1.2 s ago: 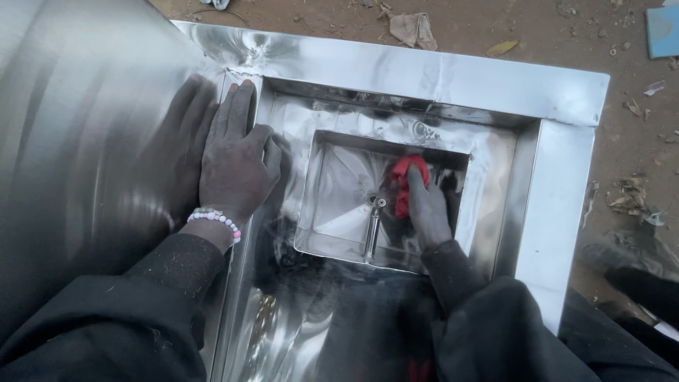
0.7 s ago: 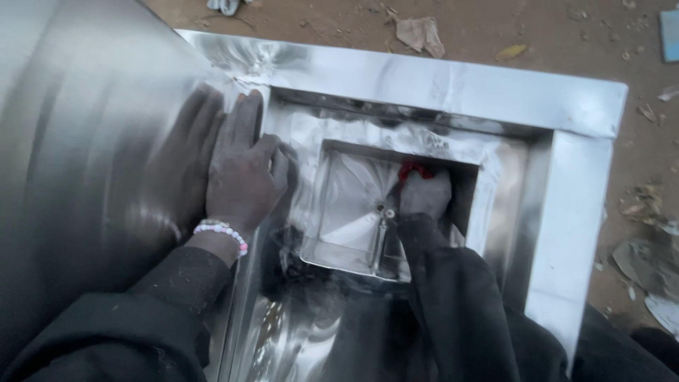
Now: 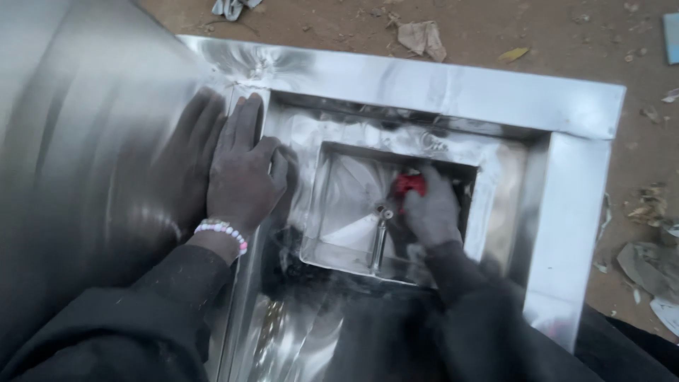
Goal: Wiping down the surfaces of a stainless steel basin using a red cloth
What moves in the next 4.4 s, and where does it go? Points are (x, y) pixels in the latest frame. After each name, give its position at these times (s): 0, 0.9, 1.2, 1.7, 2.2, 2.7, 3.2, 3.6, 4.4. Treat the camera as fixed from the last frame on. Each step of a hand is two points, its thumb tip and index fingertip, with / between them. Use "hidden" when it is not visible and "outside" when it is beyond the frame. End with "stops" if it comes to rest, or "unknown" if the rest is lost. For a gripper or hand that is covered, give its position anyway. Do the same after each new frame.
red cloth: (410, 186) (395, 187) (400, 208) (381, 197) (382, 172) (389, 207) (390, 199) (394, 194) hidden
right hand: (408, 190)/(408, 175) (403, 189)/(400, 193) (404, 212)/(408, 204) (408, 191)/(419, 183) (384, 180)/(386, 174) (385, 216)/(387, 201) (384, 206)/(395, 206) (398, 197)/(406, 190) (423, 186)/(424, 174)

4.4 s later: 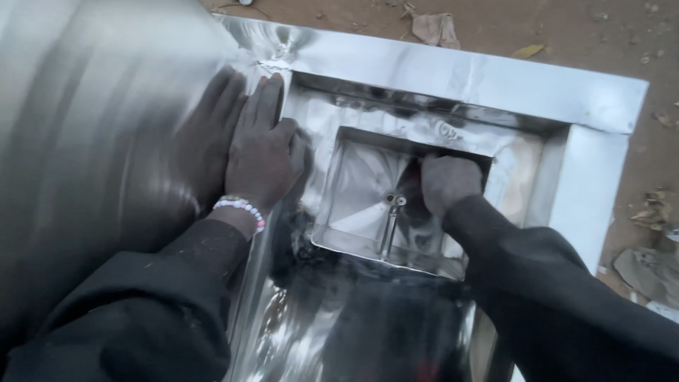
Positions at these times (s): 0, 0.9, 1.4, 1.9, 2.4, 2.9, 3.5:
red cloth: hidden (434, 186) (347, 159) (359, 149) (349, 160) (335, 225) (475, 128)
right hand: (434, 177)/(435, 165) (423, 203)/(426, 203) (357, 161)/(362, 151) (343, 185)/(353, 144) (341, 170)/(349, 169) (328, 214)/(332, 207) (466, 141)/(472, 134)

